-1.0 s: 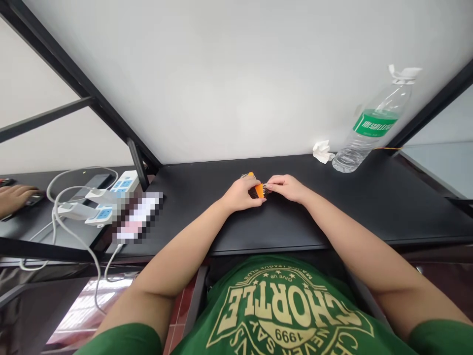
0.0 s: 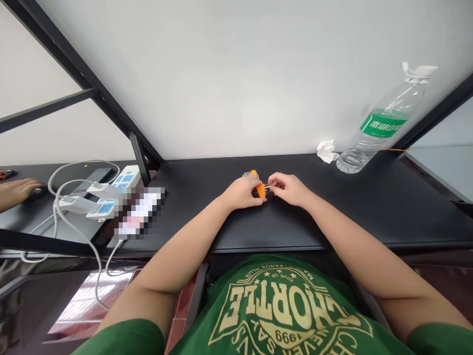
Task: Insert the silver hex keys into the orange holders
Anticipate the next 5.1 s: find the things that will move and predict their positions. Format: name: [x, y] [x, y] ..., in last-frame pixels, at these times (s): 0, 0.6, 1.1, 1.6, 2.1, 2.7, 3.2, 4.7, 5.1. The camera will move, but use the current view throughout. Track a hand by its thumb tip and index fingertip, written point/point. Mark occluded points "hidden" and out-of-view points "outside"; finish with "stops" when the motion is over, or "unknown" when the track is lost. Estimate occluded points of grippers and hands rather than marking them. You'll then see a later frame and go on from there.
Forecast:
right hand: [272, 190]/[269, 187] [280, 188]/[279, 181] [276, 187]/[273, 185] [270, 194]/[275, 194] [285, 188]/[290, 191] [283, 188]/[278, 186] [269, 189]/[268, 187] [284, 190]/[281, 187] [269, 196]/[270, 199]

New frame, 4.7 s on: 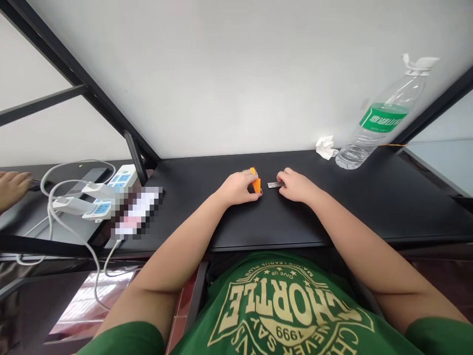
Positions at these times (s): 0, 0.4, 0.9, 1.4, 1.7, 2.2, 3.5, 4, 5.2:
small silver hex key: hidden [265, 190] [276, 189] [275, 187] hidden hidden hidden hidden hidden
right hand: [283, 187]/[281, 184] [268, 193]/[269, 196] [287, 193]/[292, 194] [285, 189]/[280, 186] [274, 187]/[271, 184] [269, 195]/[266, 198] [282, 185]/[281, 180] [280, 186]/[275, 182] [283, 193]/[277, 185]

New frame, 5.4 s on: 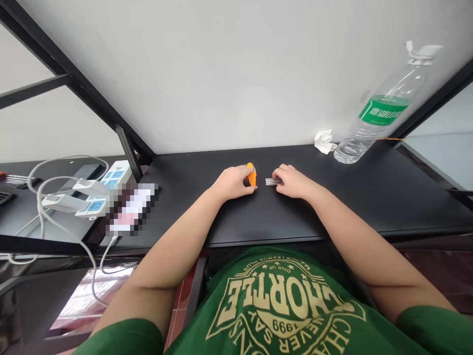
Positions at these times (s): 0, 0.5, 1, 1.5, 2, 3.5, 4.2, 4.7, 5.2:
silver hex key: hidden [275, 179] [271, 169] [265, 171] [263, 177] [262, 175] hidden hidden hidden
right hand: [279, 187]/[275, 183] [288, 180]/[285, 180] [282, 171]/[278, 170] [278, 171]/[271, 174] [274, 176]/[265, 181] [275, 174]/[268, 178] [284, 181]/[283, 183] [277, 175]/[274, 179] [278, 173]/[271, 179]

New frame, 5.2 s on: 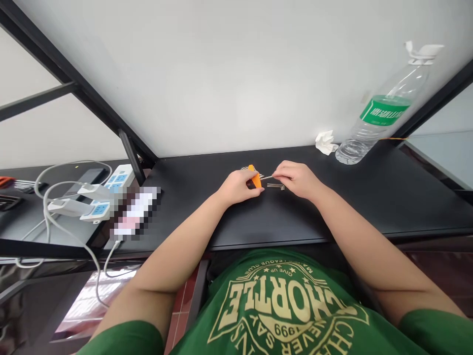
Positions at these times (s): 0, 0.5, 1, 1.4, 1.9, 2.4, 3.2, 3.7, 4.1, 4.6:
silver hex key: [275, 184] [275, 184] [275, 184] [275, 184] [277, 183] [269, 179] [266, 178] [266, 180] hidden hidden
left hand: [262, 190]/[255, 185] [265, 191]/[260, 187] [263, 191]/[263, 183] [260, 191]/[260, 182] [259, 191]/[261, 173] [260, 189]/[258, 174] [260, 188]/[258, 172] [265, 194]/[262, 169] [266, 191]/[262, 177] [269, 192]/[267, 180]
right hand: [279, 175]/[272, 181] [270, 182]/[266, 179] [269, 180]/[265, 185] [285, 183]/[286, 184] [289, 187]/[286, 186] [279, 180]/[277, 181] [277, 179]/[271, 184] [268, 188]/[264, 177] [267, 185]/[266, 181] [271, 186]/[273, 189]

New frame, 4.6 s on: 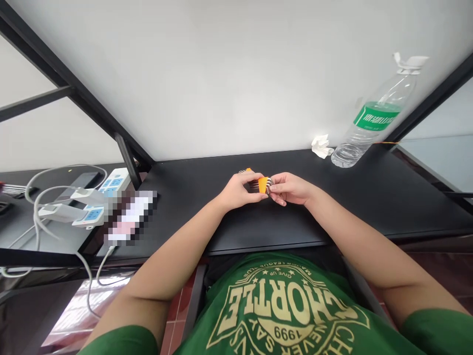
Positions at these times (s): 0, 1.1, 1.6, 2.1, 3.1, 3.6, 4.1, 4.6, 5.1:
orange holder for hex keys: [263, 184] [253, 180] stops
small silver hex key: hidden hidden hidden hidden hidden [272, 191] [265, 184] stops
left hand: [267, 196]/[265, 184] [257, 188]/[255, 179] [259, 189]/[256, 180] [262, 190]/[253, 186] [262, 191]/[253, 186] [260, 190]/[252, 185] [260, 191]/[249, 186] [261, 192]/[252, 185] [261, 190]/[255, 180]
right hand: [269, 190]/[271, 193] [274, 189]/[272, 189] [273, 185]/[272, 190] [267, 186]/[263, 188] [270, 185]/[272, 185] [284, 191]/[282, 193] [275, 187]/[273, 188] [272, 187]/[269, 193] [266, 188]/[264, 190]

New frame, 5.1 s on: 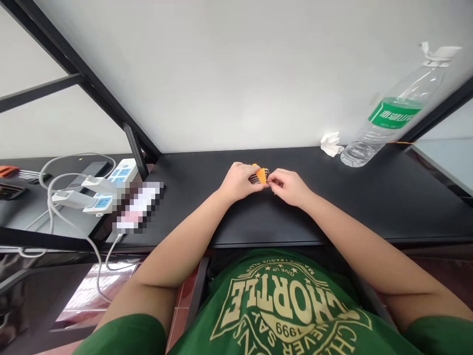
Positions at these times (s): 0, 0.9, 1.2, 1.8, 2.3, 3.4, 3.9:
left hand: [266, 185]/[260, 175] [265, 185]/[258, 176] [265, 186]/[261, 174] [265, 185]/[259, 173] [265, 186]/[260, 172] [273, 188]/[267, 179] [272, 194]/[266, 186]
right hand: [271, 184]/[269, 186] [286, 189]/[285, 190] [286, 194]/[286, 193] [280, 184]/[277, 187] [278, 181]/[274, 187] [267, 179]/[273, 188] [265, 186]/[268, 183]

